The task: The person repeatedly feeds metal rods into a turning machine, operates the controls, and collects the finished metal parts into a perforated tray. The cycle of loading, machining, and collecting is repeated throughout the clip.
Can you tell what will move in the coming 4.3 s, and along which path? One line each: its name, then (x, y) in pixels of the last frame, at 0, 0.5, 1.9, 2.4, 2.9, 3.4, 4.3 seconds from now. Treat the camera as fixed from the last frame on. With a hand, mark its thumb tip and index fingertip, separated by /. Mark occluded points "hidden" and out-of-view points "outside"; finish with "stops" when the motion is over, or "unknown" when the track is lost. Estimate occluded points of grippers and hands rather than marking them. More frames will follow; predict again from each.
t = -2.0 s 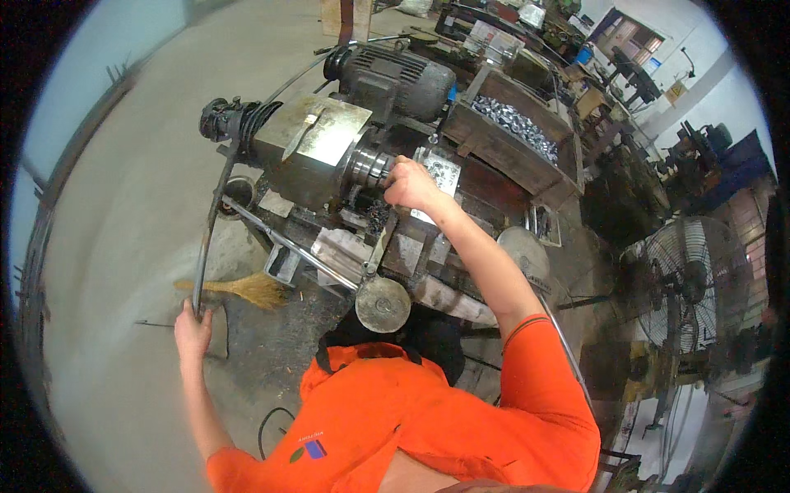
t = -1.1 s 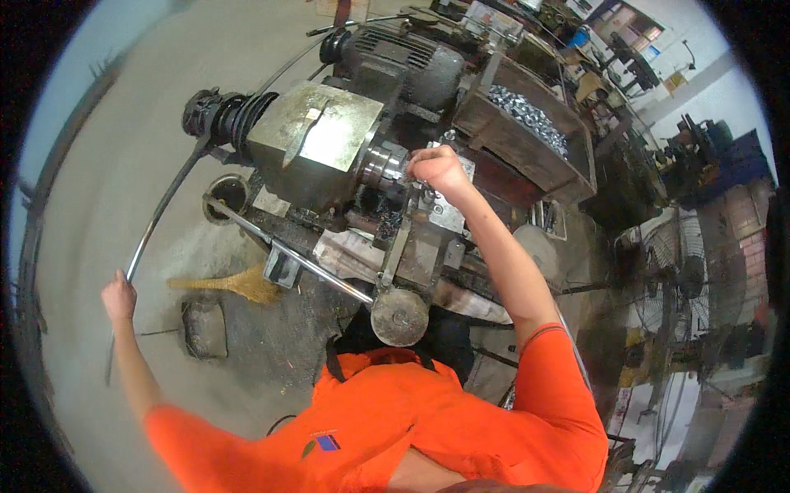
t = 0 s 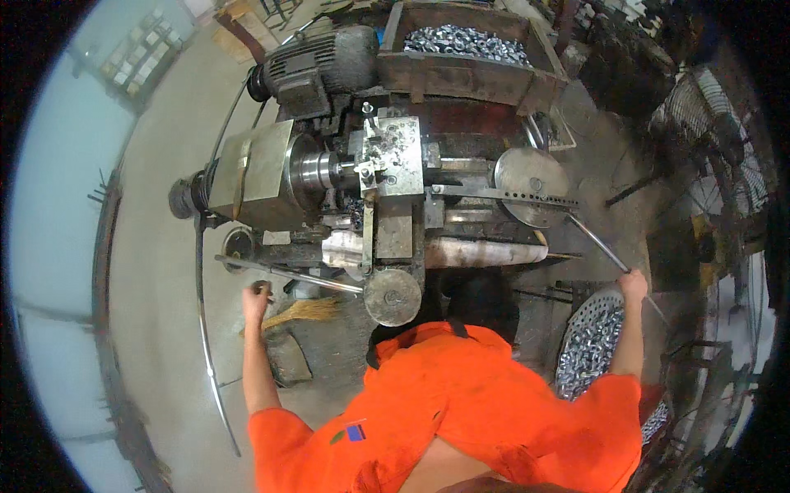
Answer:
long steel collet clamp lever: (201, 302) (201, 302) (201, 302) (201, 302) (201, 302) (223, 293) (206, 266)
steel carriage feed lever on large disc: (617, 261) (570, 297) (627, 251) stops
left hand: (267, 283)/(264, 283) (257, 254)/(260, 255) (303, 285)/(292, 287) (310, 289)/(298, 286) (247, 297)/(243, 291) (238, 336)/(234, 345) (227, 304)/(226, 300)
right hand: (622, 278)/(630, 273) (568, 339)/(577, 326) (501, 307)/(492, 298) (495, 314)/(492, 299) (381, 186)/(371, 169) (348, 181)/(350, 172) (580, 226)/(578, 207)

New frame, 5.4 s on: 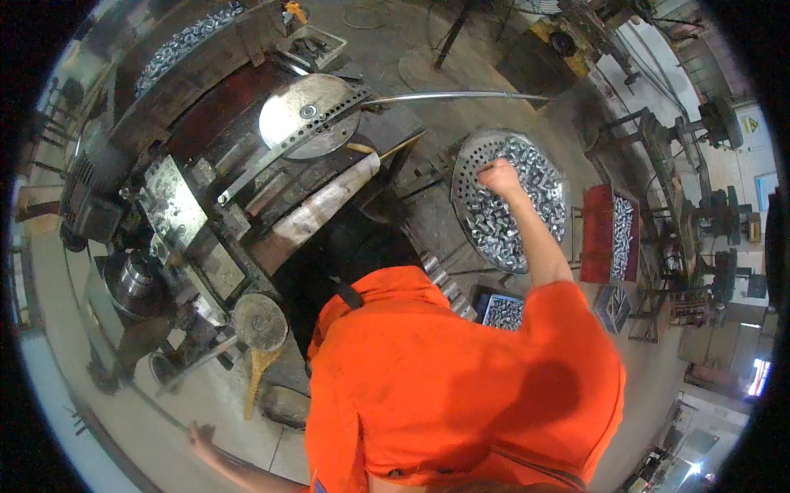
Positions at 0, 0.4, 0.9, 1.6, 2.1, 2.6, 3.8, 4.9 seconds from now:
long steel collet clamp lever: (158, 408) (178, 453) (178, 453) (178, 453) (187, 429) (189, 428) (186, 442) (186, 442)
steel carriage feed lever on large disc: (463, 95) (463, 95) (463, 95) (463, 95) (463, 95) (463, 95) (452, 93) (411, 177)
small shiny metal workpiece: (486, 173) (355, 177) (273, 251) (200, 248) (174, 226) (171, 217) (168, 243) (168, 243)
left hand: (196, 427)/(194, 424) (183, 359)/(178, 350) (217, 287)/(247, 289) (193, 389)/(186, 386) (234, 437)/(233, 447) (231, 460)/(232, 464) (220, 371)/(213, 371) (175, 370)/(183, 371)
right hand: (482, 174)/(480, 169) (374, 214)/(350, 198) (278, 299)/(243, 299) (202, 296)/(180, 294) (163, 257)/(158, 256) (147, 260)/(154, 249) (457, 107)/(454, 86) (448, 215)/(452, 206)

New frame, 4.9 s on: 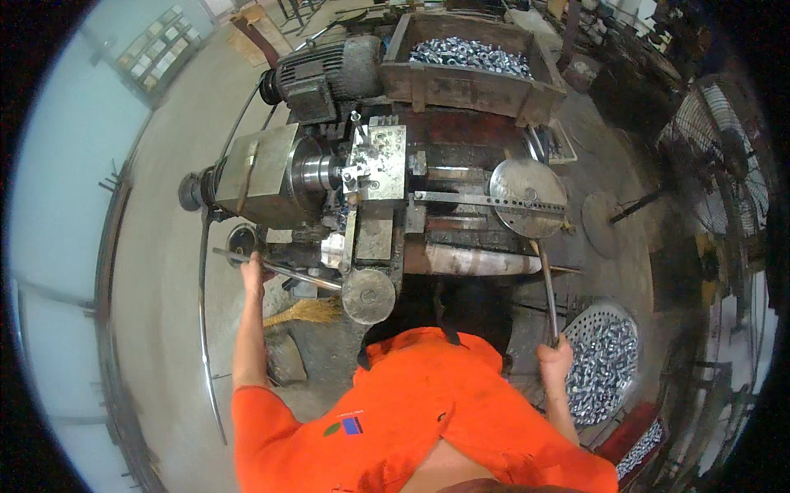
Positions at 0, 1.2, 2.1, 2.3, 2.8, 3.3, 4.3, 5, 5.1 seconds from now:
long steel collet clamp lever: (202, 296) (202, 296) (202, 296) (220, 287) (220, 270) (207, 271) (219, 272) (226, 274) (227, 277)
steel carriage feed lever on large disc: (551, 298) (617, 268) stops
small shiny metal workpiece: (344, 174) (344, 174) (328, 177) (330, 178) (424, 59) hidden hidden hidden hidden
small shiny metal workpiece: hidden hidden hidden hidden hidden hidden (595, 329) (482, 195) (392, 170)
left hand: (257, 251)/(261, 257) (307, 282)/(301, 289) (197, 310)/(194, 312) (230, 317)/(222, 330) (234, 303)/(234, 303) (221, 300)/(226, 304) (229, 301)/(234, 302) (237, 305)/(235, 306) (240, 313)/(231, 312)
right hand: (546, 345)/(554, 341) (529, 307)/(533, 295) (328, 193)/(332, 184) (331, 192)/(332, 184) (401, 101)/(396, 73) (588, 294)/(596, 280) (588, 326)/(600, 326) (497, 220)/(480, 202) (414, 197)/(398, 182)

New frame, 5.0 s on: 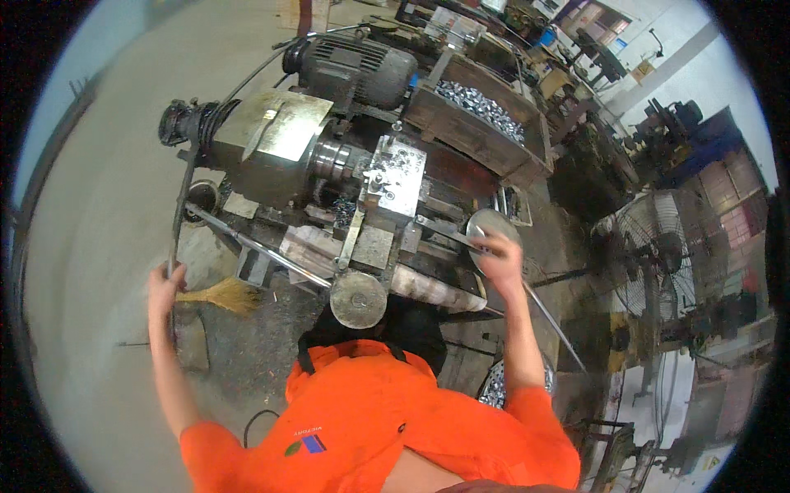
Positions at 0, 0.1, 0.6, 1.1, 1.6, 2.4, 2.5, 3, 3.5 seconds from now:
long steel collet clamp lever: (178, 228) (178, 232) (174, 245) (137, 258) (136, 243) stops
steel carriage feed lever on large disc: (557, 327) (557, 327) (557, 327) (557, 327) (557, 327) (542, 327) (530, 332) (496, 340) (515, 338)
lathe slide with steel tool block: (396, 176) (396, 176) (396, 176) (396, 176) (396, 176) (373, 180) (372, 178) (380, 173) (369, 174)
small shiny metal workpiece: (478, 237) (419, 188) (351, 166) (357, 161) (350, 169) stops
left hand: (184, 270)/(177, 269) (185, 281)/(172, 276) (180, 317)/(169, 321) (125, 302)/(121, 299) (163, 254)/(155, 247) (200, 222)/(199, 229) (205, 211)/(207, 223) (215, 211)/(216, 215) (209, 214)/(208, 223)
right hand: (484, 260)/(475, 242) (431, 220)/(420, 201) (355, 179)/(350, 175) (355, 168)/(364, 167) (424, 207)/(422, 195) (540, 342)/(546, 338) (531, 352)/(536, 350) (487, 375)/(489, 376) (514, 361)/(529, 352)

